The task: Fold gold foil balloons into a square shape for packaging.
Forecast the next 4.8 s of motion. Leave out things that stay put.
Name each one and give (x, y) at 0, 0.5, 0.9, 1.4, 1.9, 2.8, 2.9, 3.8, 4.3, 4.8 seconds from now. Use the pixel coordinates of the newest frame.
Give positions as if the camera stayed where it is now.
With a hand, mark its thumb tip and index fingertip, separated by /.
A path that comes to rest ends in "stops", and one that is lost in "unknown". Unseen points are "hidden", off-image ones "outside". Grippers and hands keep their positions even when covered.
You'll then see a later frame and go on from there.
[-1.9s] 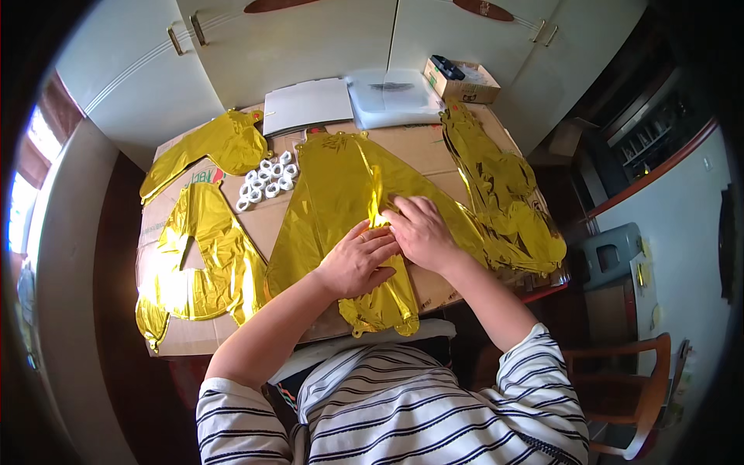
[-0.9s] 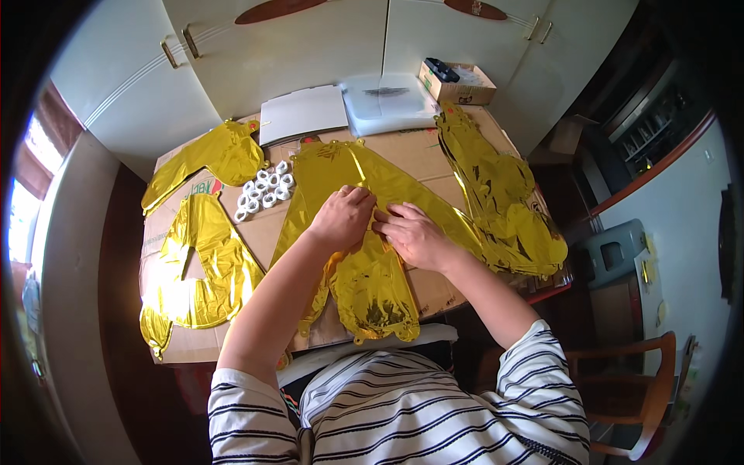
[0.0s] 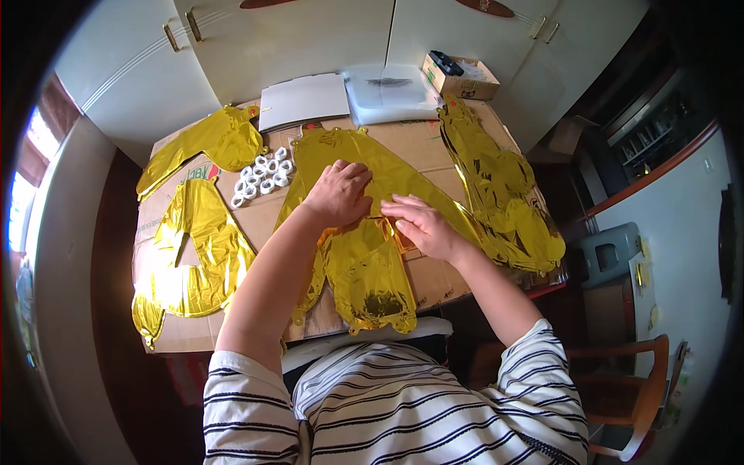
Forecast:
left hand: (366, 198)/(370, 172) (381, 224)/(383, 192) (396, 241)/(388, 203) (397, 241)/(387, 201) (398, 243)/(385, 204) (359, 212)/(353, 198) (304, 212)/(305, 202) (298, 305)/(286, 275) (301, 244)/(295, 221) (315, 175)/(303, 150)
right hand: (398, 223)/(386, 211) (409, 282)/(404, 266) (408, 282)/(403, 261) (407, 282)/(403, 260) (417, 310)/(414, 288) (439, 251)/(441, 232) (439, 252)/(441, 233) (417, 303)/(414, 280) (427, 223)/(425, 209) (375, 146)/(371, 150)

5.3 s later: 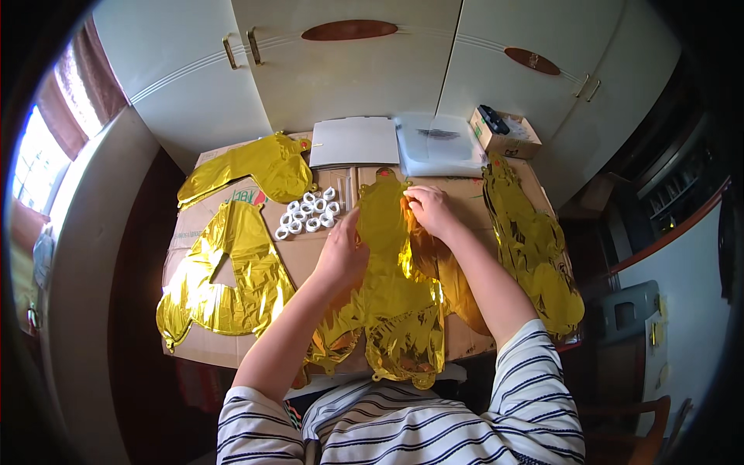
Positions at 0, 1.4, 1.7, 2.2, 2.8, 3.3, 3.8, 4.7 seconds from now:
left hand: (360, 242)/(355, 209) (378, 329)/(368, 282) (370, 330)/(367, 284) (369, 358)/(357, 314) (402, 316)/(392, 283) (407, 317)/(399, 281) (405, 316)/(401, 286) (369, 349)/(374, 322)
right hand: (412, 199)/(406, 192) (445, 252)/(444, 250) (438, 254)/(437, 249) (435, 264)/(433, 253) (432, 272)/(429, 259) (433, 262)/(434, 247) (435, 264)/(434, 250) (452, 358)/(455, 352)

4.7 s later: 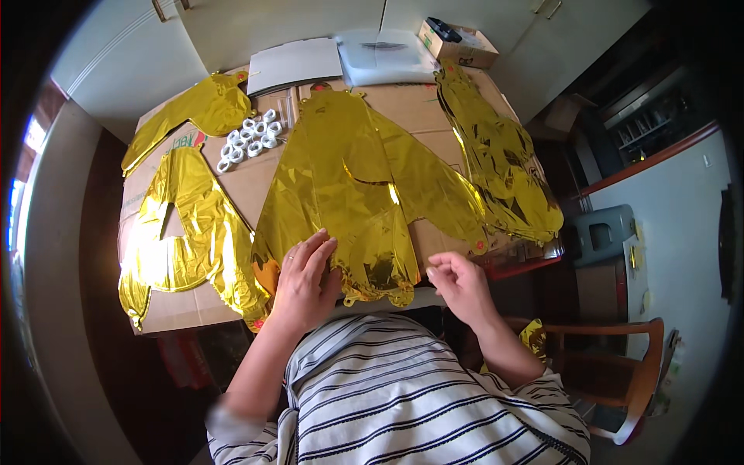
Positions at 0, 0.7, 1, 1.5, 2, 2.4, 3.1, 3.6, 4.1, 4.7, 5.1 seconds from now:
left hand: (333, 273)/(333, 240) (335, 271)/(334, 239) (330, 271)/(331, 240) (333, 246)/(327, 213) (342, 237)/(335, 206) (342, 235)/(335, 209) (342, 247)/(334, 218) (341, 249)/(337, 222) (341, 249)/(337, 223) (272, 270)/(245, 241) (270, 270)/(246, 236)
right hand: (428, 272)/(430, 266) (400, 257)/(414, 264) (417, 250)/(430, 252) (408, 250)/(425, 249) (406, 250)/(424, 251) (406, 250)/(423, 252) (409, 250)/(427, 251) (406, 249)/(422, 252) (418, 242)/(426, 248) (484, 216)/(499, 210) (470, 208)/(480, 214)

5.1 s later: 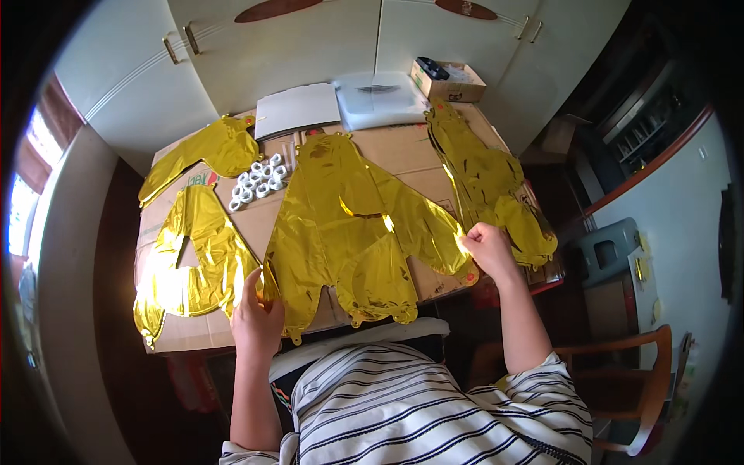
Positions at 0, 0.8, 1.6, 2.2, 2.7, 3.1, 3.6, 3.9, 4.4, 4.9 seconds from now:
stack of gold foil letter balloons: (349, 227) (340, 226) (344, 227) (348, 228) (353, 228) (365, 225) stops
left hand: (276, 301)/(254, 270) (347, 283)/(337, 243) (370, 284)/(363, 240) (352, 278)/(341, 243) (357, 278)/(347, 242) (368, 273)/(360, 238) (338, 274)/(327, 238) (330, 271)/(322, 237) (338, 273)/(335, 241) (352, 312)/(346, 282)
right hand: (461, 239)/(471, 244) (365, 291)/(368, 283) (389, 266)/(380, 249) (387, 263)/(379, 242) (382, 269)/(377, 242) (393, 265)/(390, 240) (392, 263)/(389, 239) (391, 263)/(388, 240) (389, 268)/(383, 245) (387, 269)/(382, 244)

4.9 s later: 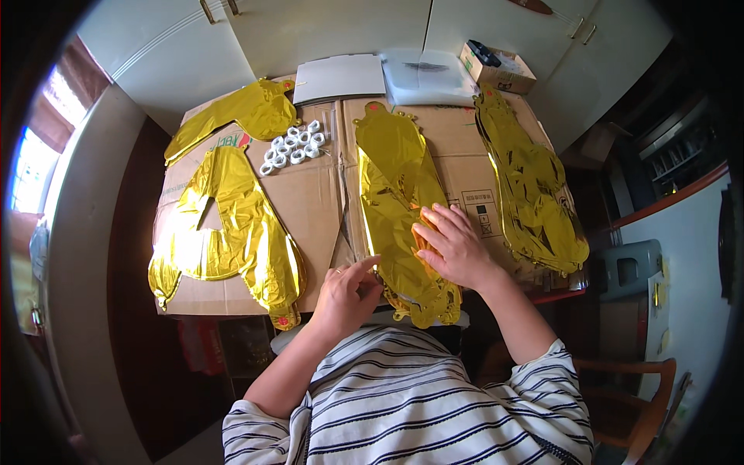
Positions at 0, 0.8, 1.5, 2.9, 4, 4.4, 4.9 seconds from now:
left hand: (378, 293)/(376, 262) (363, 288)/(363, 286) (406, 226)/(405, 190) (426, 189)/(429, 163) (427, 186)/(428, 157) unknown

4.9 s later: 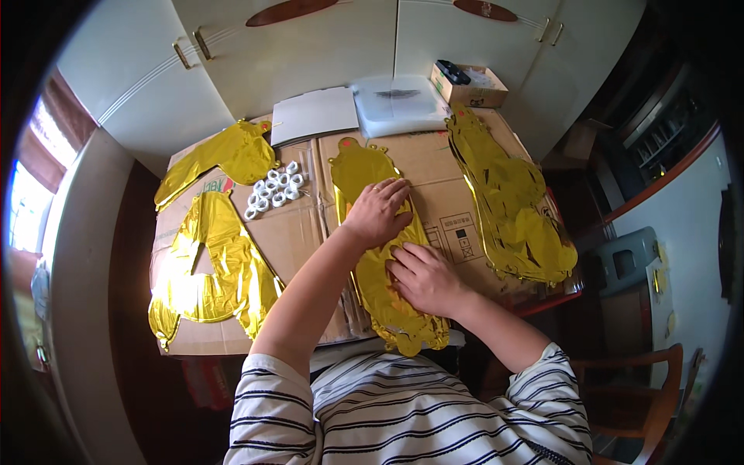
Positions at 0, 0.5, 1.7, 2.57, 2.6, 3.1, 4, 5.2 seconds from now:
stack of gold foil letter balloons: (384, 238) (384, 238) (383, 242) (382, 243) (382, 243) (383, 241) (386, 253) (392, 275)
left hand: (408, 214)/(407, 185) (358, 241)/(358, 218) (349, 253)/(337, 189) (359, 292)/(347, 223) (361, 296)/(347, 224) (363, 303)/(346, 226) (376, 319)/(380, 294) (404, 330)/(422, 325)
right hand: (396, 285)/(392, 265) (396, 286)/(391, 264) (398, 286)/(391, 263) (398, 284)/(391, 262) (398, 284)/(391, 262) (398, 285)/(391, 264) (410, 303)/(402, 280) (420, 356)/(424, 321)

